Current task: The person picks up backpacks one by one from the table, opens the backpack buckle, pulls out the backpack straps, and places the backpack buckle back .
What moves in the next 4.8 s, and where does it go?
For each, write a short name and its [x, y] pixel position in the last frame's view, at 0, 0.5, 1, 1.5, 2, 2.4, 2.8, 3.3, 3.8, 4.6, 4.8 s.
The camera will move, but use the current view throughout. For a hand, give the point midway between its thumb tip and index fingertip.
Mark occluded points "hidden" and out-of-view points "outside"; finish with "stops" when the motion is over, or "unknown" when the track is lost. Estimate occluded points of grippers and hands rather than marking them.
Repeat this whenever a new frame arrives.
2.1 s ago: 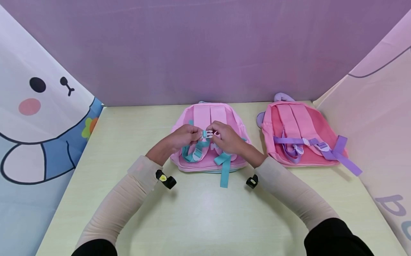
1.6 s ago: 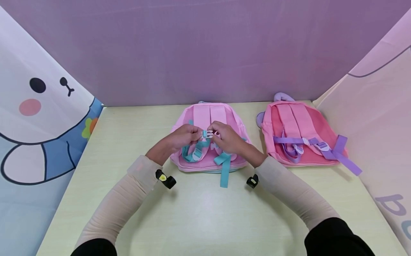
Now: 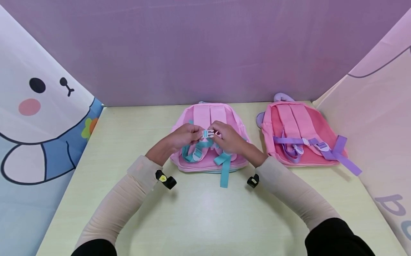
left hand: [203, 135] [202, 136] [202, 138] [203, 143] [208, 149] [208, 151] [206, 153] [202, 142] [183, 128] [174, 134] [172, 134]
right hand: [208, 135] [212, 141] [213, 144] [216, 149] [216, 152] [216, 154] [214, 155] [215, 147] [230, 128] [237, 131] [235, 133]

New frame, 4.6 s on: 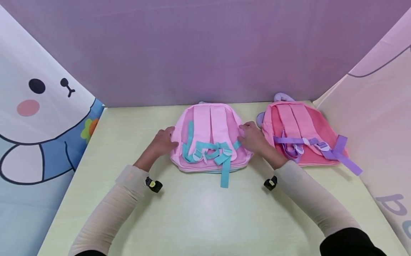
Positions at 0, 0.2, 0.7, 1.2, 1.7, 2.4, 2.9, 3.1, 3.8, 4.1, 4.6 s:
light pink backpack with teal straps: [211, 138] [209, 138] [199, 139] [185, 140] [172, 141] [150, 142] [139, 142] stops
left hand: [174, 134] [172, 134] [161, 135] [147, 138] [134, 137] [109, 138] [97, 139] [95, 139] [111, 129] [139, 122] [193, 122]
right hand: [237, 131] [235, 133] [226, 136] [213, 135] [200, 134] [178, 136] [168, 137] [166, 137] [188, 132] [212, 127] [253, 122]

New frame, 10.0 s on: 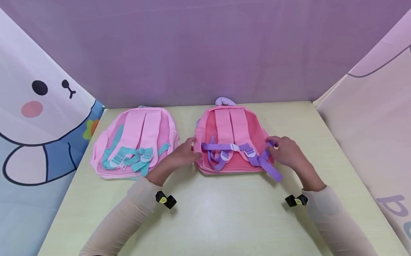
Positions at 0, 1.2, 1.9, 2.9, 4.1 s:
left hand: [198, 145] [231, 147] [231, 146] [235, 145] [236, 146]
right hand: [266, 143] [237, 149] [238, 146] stops

